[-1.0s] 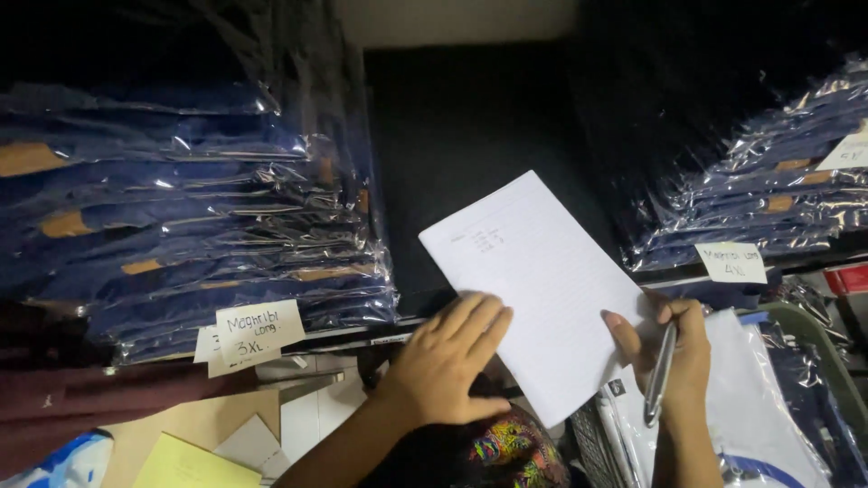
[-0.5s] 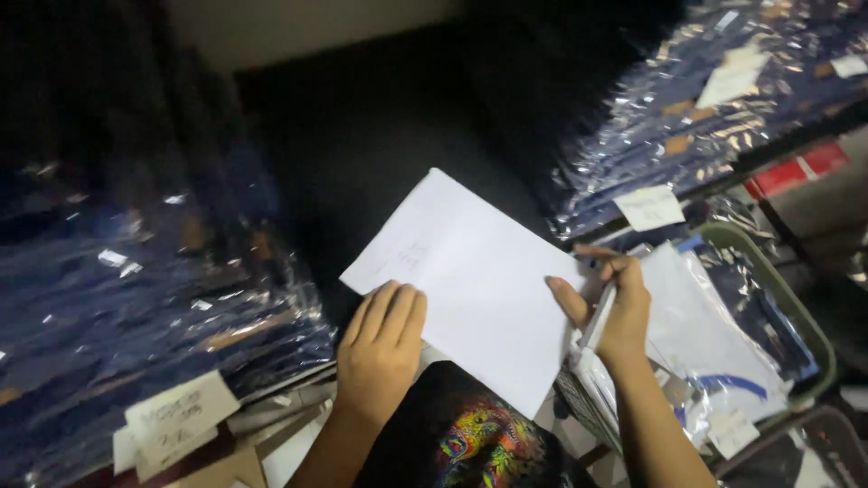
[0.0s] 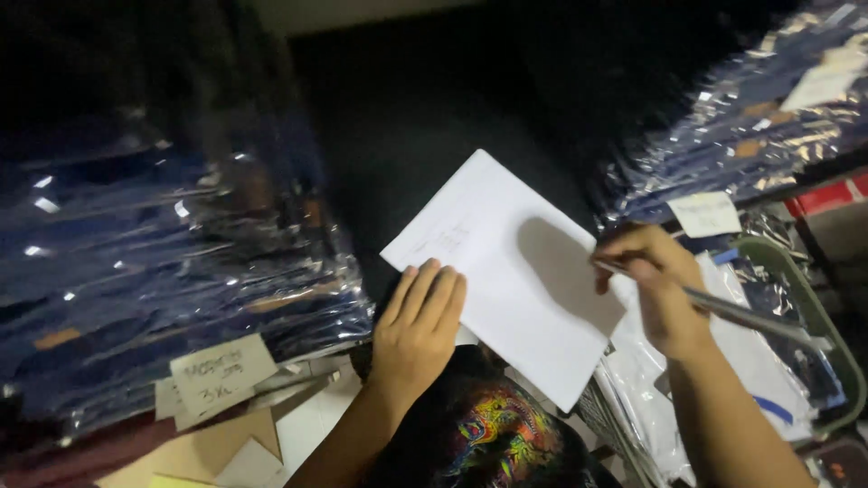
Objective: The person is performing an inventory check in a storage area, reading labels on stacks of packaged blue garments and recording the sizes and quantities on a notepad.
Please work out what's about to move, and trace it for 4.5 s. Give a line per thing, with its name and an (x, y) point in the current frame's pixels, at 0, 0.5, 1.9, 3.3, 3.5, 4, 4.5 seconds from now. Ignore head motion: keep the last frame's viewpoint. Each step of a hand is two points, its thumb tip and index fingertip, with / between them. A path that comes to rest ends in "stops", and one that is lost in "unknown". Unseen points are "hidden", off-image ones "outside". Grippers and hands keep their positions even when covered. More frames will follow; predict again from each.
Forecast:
white lined notepad: (505, 275) (492, 270) (486, 259) stops
silver pen: (712, 304) (531, 233) (507, 235) (513, 233) stops
left hand: (452, 295)/(464, 280) (427, 289)/(438, 270) (420, 287)/(428, 262) (426, 282)/(430, 264) (424, 282)/(429, 265) (425, 282)/(430, 264) (432, 282)/(438, 264)
right hand: (628, 266)/(604, 258) (459, 251)/(468, 247) (434, 242)/(461, 257) (439, 237)/(468, 254) (441, 238)/(469, 255) stops

